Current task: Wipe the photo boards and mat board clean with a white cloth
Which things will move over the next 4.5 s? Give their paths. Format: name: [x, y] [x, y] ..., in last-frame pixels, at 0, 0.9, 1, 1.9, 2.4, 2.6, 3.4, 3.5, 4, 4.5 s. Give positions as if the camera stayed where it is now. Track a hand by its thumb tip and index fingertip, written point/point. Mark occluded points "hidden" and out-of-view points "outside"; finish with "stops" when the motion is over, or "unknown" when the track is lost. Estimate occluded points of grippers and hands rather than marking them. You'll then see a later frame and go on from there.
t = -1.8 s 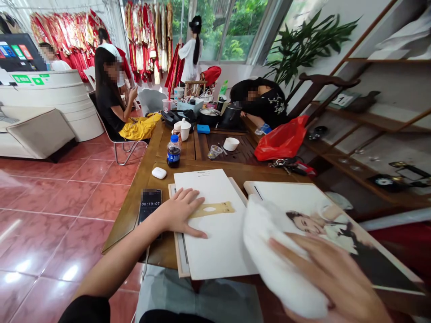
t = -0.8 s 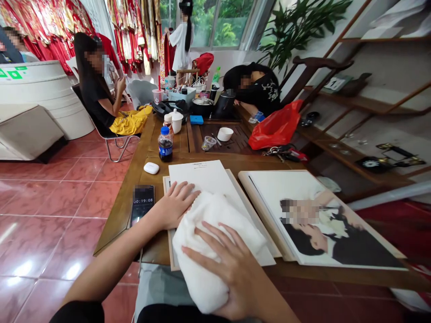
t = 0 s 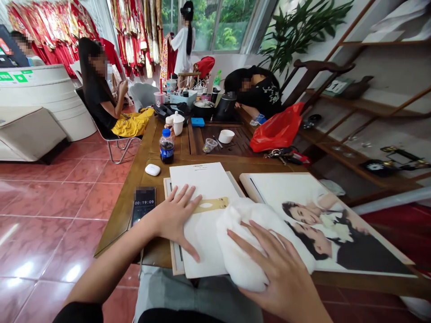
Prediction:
white cloth: [258, 240] [229, 243] [243, 237] [255, 237] [224, 239] [248, 235] [256, 239] [260, 238] [229, 243] [243, 237]
right hand: [243, 269]/[229, 233] [217, 285]/[202, 239] [229, 276]/[214, 234] [241, 265]/[227, 228] [212, 283]/[196, 237] [232, 268]/[219, 231] [240, 270]/[228, 234] [245, 267]/[233, 232] [216, 285]/[201, 240] [223, 272]/[212, 233]

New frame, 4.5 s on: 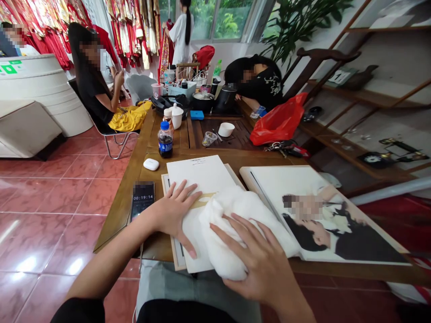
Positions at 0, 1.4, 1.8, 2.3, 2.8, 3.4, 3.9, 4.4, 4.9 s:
white cloth: [242, 231] [253, 228] [231, 245] [250, 238] [258, 233] [242, 231] [232, 233] [250, 224] [237, 227]
right hand: [222, 265]/[212, 227] [237, 256]/[227, 223] [217, 291]/[204, 246] [228, 274]/[220, 236] [236, 259]/[228, 228] [221, 262]/[212, 227] [211, 266]/[202, 228] [233, 247]/[225, 217] [218, 260]/[207, 225]

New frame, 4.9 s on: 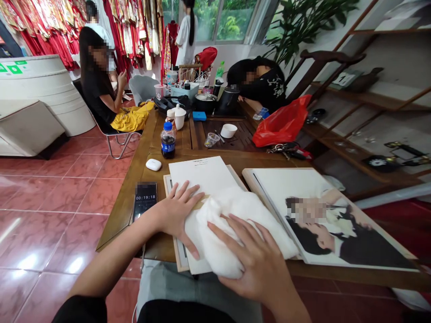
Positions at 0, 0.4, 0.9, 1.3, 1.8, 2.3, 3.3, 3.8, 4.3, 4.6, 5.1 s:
white cloth: [240, 229] [246, 227] [250, 226] [237, 233] [258, 230] [233, 238] [260, 237] [244, 246] [249, 245] [240, 247] [244, 238]
right hand: [220, 261]/[210, 226] [225, 255]/[216, 222] [228, 252]/[218, 220] [218, 266]/[206, 228] [239, 255]/[231, 223] [213, 277]/[205, 236] [236, 266]/[230, 232] [222, 288]/[214, 244] [224, 280]/[217, 240] [217, 284]/[210, 242] [215, 268]/[211, 232]

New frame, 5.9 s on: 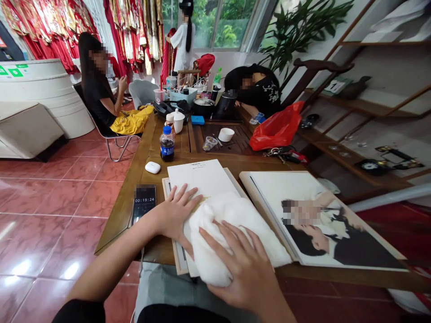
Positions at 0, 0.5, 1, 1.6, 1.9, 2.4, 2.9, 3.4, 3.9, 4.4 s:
white cloth: [232, 236] [248, 228] [243, 225] [237, 218] [242, 218] [241, 216] [236, 213] [231, 209] [233, 209] [231, 199]
right hand: [211, 267]/[202, 230] [229, 249]/[220, 218] [225, 248]/[213, 215] [222, 241]/[208, 208] [224, 230]/[215, 201] [226, 227]/[217, 199] [214, 230]/[206, 201] [213, 233]/[203, 203] [221, 229]/[209, 199] [219, 214]/[211, 187]

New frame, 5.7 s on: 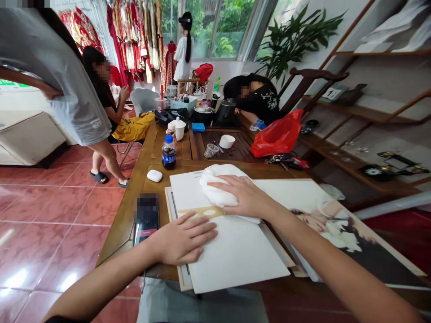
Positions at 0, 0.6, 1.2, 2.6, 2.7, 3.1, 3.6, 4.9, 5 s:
white cloth: [227, 188] [192, 183] [223, 184] [211, 183] [220, 183] [201, 190] [228, 187] [212, 212] [213, 210]
left hand: [203, 255]/[218, 234] [204, 255]/[218, 234] [204, 254]/[218, 234] [204, 254]/[218, 233] [204, 255]/[218, 233] [204, 254]/[218, 233] [205, 256]/[220, 234] [200, 257]/[191, 201] [202, 257]/[191, 200]
right hand: [220, 206]/[207, 184] [183, 205]/[171, 183] [213, 202]/[202, 182] [200, 200]/[188, 180] [207, 197]/[196, 177] [192, 212]/[180, 190] [215, 203]/[205, 181] [204, 250]/[186, 215] [207, 249]/[189, 214]

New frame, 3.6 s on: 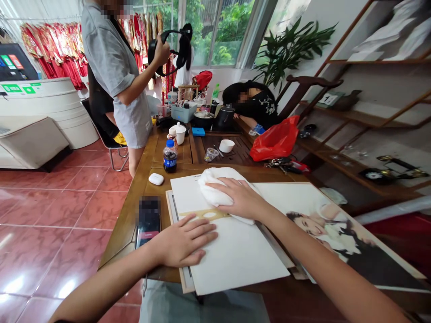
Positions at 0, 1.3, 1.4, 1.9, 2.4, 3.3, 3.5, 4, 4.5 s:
white cloth: [228, 190] [212, 214] [213, 212] [237, 220] [259, 250] [266, 249] [248, 251] [254, 243] [231, 246]
left hand: [206, 257]/[220, 236] [201, 259]/[192, 203] [202, 259]/[192, 203] [205, 260]/[191, 200] [198, 229]/[191, 201] [193, 226]/[190, 201] stops
right hand: [215, 205]/[205, 184] [205, 252]/[187, 217] [208, 251]/[190, 216] [232, 248]/[215, 218] [253, 289]/[230, 248] [250, 277]/[234, 241] [230, 283]/[215, 244] [235, 271]/[222, 236] [213, 280]/[199, 240]

